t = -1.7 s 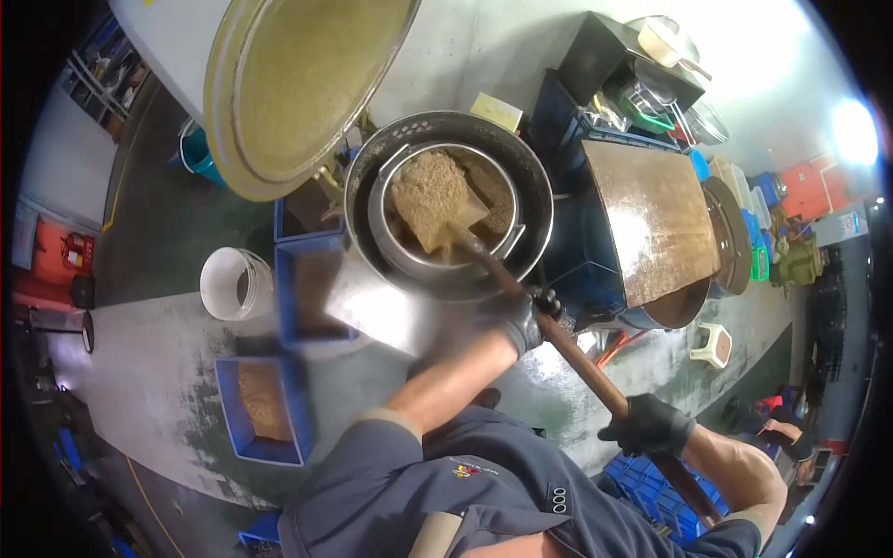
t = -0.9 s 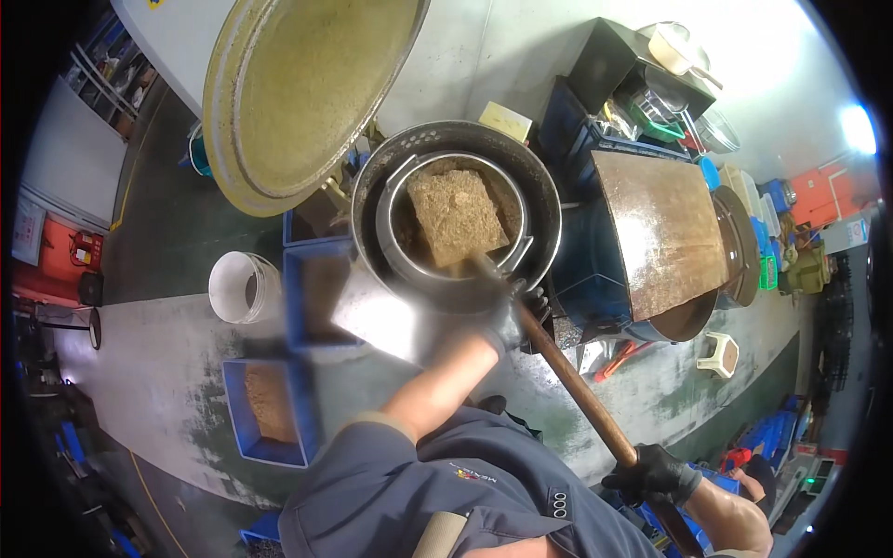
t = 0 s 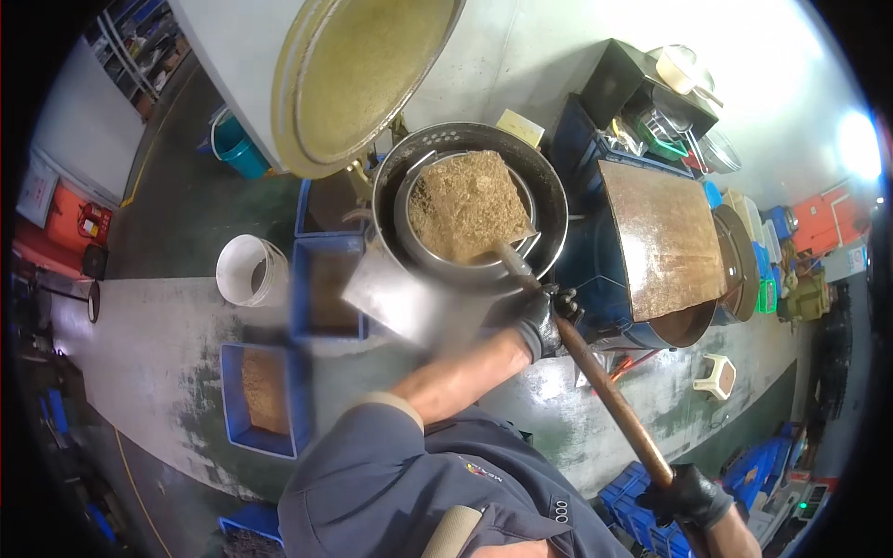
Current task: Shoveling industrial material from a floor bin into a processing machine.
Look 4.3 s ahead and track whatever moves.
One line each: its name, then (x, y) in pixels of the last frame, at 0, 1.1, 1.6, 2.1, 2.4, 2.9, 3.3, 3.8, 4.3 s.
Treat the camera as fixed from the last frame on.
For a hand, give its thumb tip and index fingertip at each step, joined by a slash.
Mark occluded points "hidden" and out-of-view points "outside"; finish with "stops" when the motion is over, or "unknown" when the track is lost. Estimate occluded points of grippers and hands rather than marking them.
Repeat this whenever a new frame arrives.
metal shovel with long wooden handle: (564, 328) (332, 448) (331, 446) (324, 441) (368, 425) (563, 309) (644, 201) (572, 174) (562, 271)
left hand: (555, 282)/(567, 291) (318, 418)/(320, 419) (326, 430)/(326, 429) (307, 421)/(308, 421) (354, 411)/(357, 406) (599, 324)/(610, 321) (666, 175)/(677, 181) (545, 182)/(548, 177) (553, 252)/(563, 254)
right hand: (642, 500)/(652, 500) (435, 495)/(443, 492) (361, 460)/(368, 454) (396, 447)/(403, 442) (493, 449)/(502, 437) (676, 420)/(680, 417) (821, 304)/(823, 284) (675, 93)/(676, 95) (685, 329)/(697, 328)

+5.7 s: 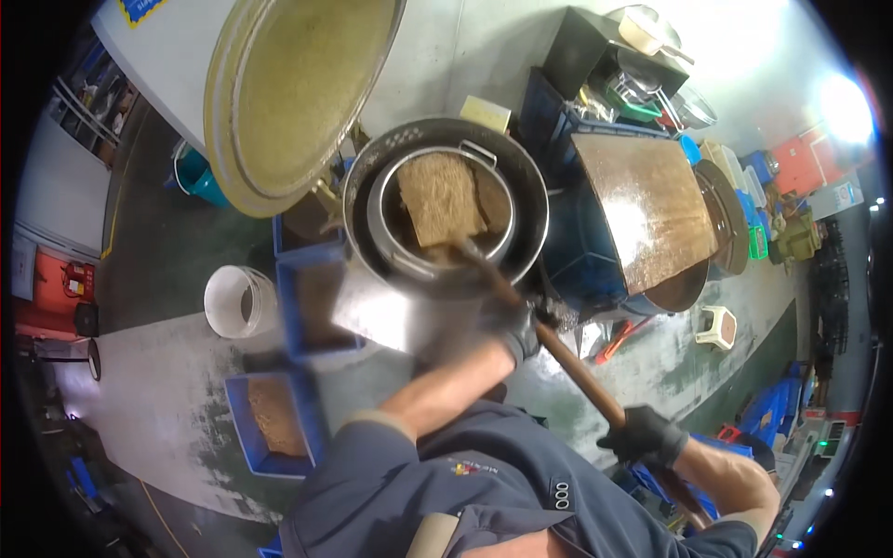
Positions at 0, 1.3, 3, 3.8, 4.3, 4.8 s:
metal shovel with long wooden handle: (541, 329) (528, 332) (359, 476) (372, 464) (486, 429) (630, 272)
left hand: (535, 293)/(533, 299) (516, 276)/(526, 282) (328, 455)/(329, 453) (324, 440)/(330, 445) (473, 421)/(475, 411) (638, 256)/(646, 253)
right hand: (600, 440)/(614, 440) (607, 485)/(623, 485) (408, 496)/(415, 482) (409, 482)/(416, 472) (591, 445)/(598, 442) (765, 361)/(770, 351)

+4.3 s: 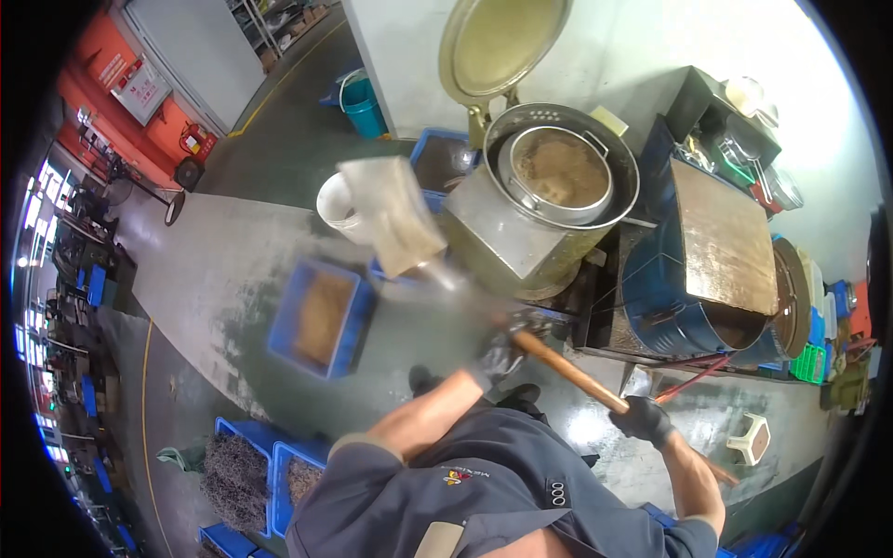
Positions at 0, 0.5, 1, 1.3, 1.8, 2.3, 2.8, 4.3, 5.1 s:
metal shovel with long wooden handle: (527, 340) (688, 230) (634, 120) (645, 179) (626, 226) (624, 246) (617, 260) (629, 264) (422, 349)
left hand: (521, 319)/(527, 314) (696, 212)/(703, 216) (635, 135)/(641, 135) (629, 179)/(636, 177) (625, 222)/(633, 226) (626, 236)/(625, 242) (625, 246)/(622, 251) (630, 231)/(633, 240) (405, 316)/(410, 318)
right hand: (612, 416)/(618, 420) (800, 363)/(806, 350) (679, 72)/(686, 65) (732, 143)/(730, 141) (691, 271)/(706, 277) (662, 310)/(678, 321) (647, 337)/(661, 346) (673, 418)/(687, 426) (503, 424)/(519, 423)

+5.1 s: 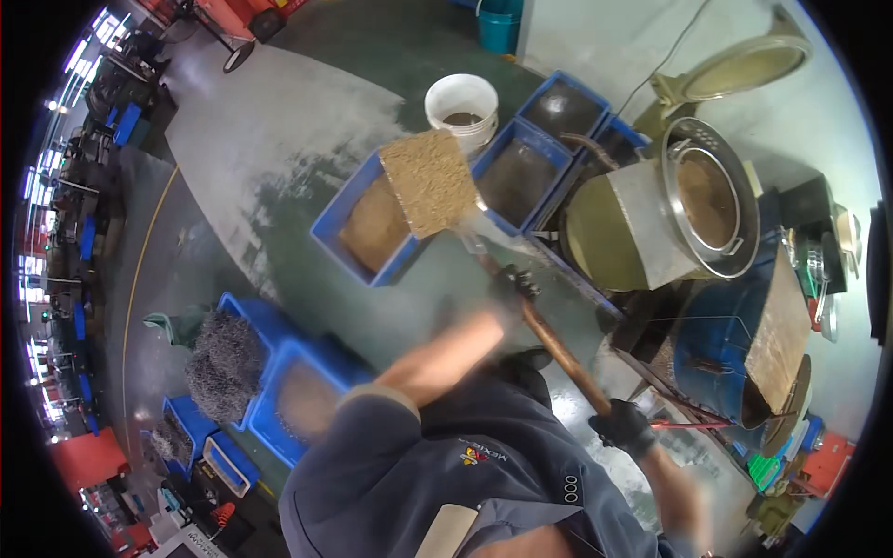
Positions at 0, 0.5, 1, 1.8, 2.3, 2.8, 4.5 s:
metal shovel with long wooden handle: (530, 315) (448, 309) (465, 308) (765, 331) (797, 208) (757, 264) (711, 303)
left hand: (511, 267)/(517, 271) (419, 274)/(422, 274) (408, 257)/(409, 265) (783, 304)/(787, 311) (790, 187)/(793, 187) (738, 245)/(745, 248) (708, 284)/(711, 292)
right hand: (593, 423)/(603, 425) (493, 349)/(501, 347) (518, 340)/(528, 334) (765, 454)/(767, 450) (863, 276)/(863, 272) (828, 303)/(830, 302) (718, 386)/(719, 399)

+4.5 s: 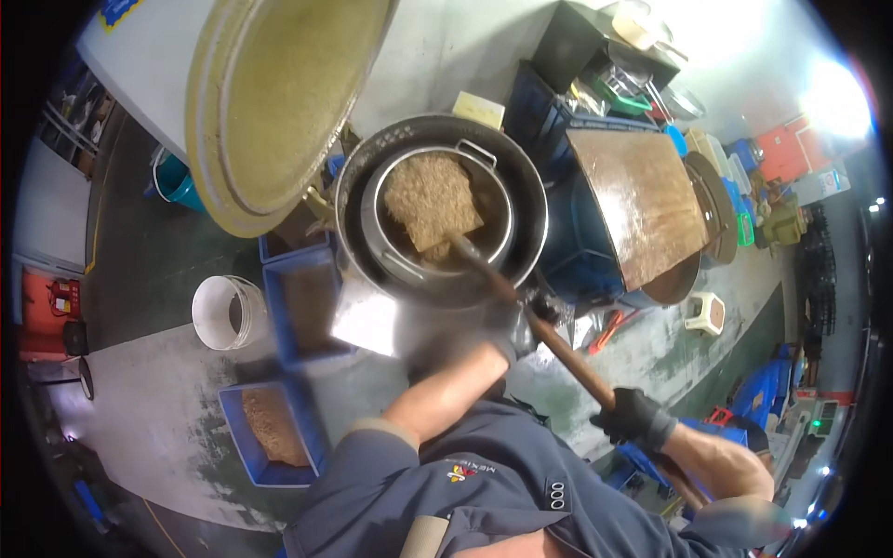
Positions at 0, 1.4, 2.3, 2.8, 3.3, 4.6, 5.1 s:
metal shovel with long wooden handle: (539, 324) (546, 344) (459, 439) (348, 476) (350, 469) (360, 465) (407, 474)
left hand: (526, 287)/(536, 291) (526, 284)/(536, 290) (415, 391)/(423, 390) (318, 448)/(322, 449) (311, 451)/(312, 450) (322, 440)/(326, 441) (354, 463)/(356, 464)
right hand: (597, 418)/(609, 418) (609, 474)/(621, 475) (598, 490)/(610, 483) (427, 491)/(430, 479) (416, 484)/(421, 476) (423, 489)/(429, 481) (506, 468)/(512, 459)

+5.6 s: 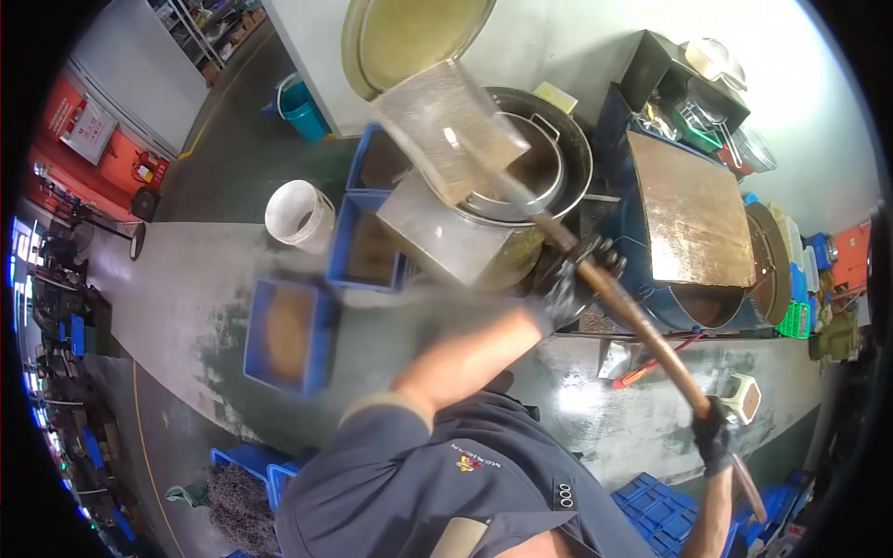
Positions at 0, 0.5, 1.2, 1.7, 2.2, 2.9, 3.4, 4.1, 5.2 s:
metal shovel with long wooden handle: (593, 273) (644, 132) (598, 186) (570, 222) (559, 246) (551, 260) (540, 257) (530, 255) (468, 320)
left hand: (586, 244)/(601, 243) (598, 106)/(602, 103) (575, 183)/(582, 183) (565, 210)/(563, 218) (559, 225)/(562, 232) (558, 240)/(554, 243) (543, 225)/(551, 233) (540, 225)/(546, 233) (452, 262)/(462, 264)
right hand: (697, 412)/(701, 405) (808, 384)/(809, 370) (730, 166)/(730, 163) (632, 272)/(646, 277) (597, 342)/(616, 350) (575, 374)/(591, 380) (570, 399)/(587, 408) (544, 426)/(560, 438) (609, 483)/(623, 484)

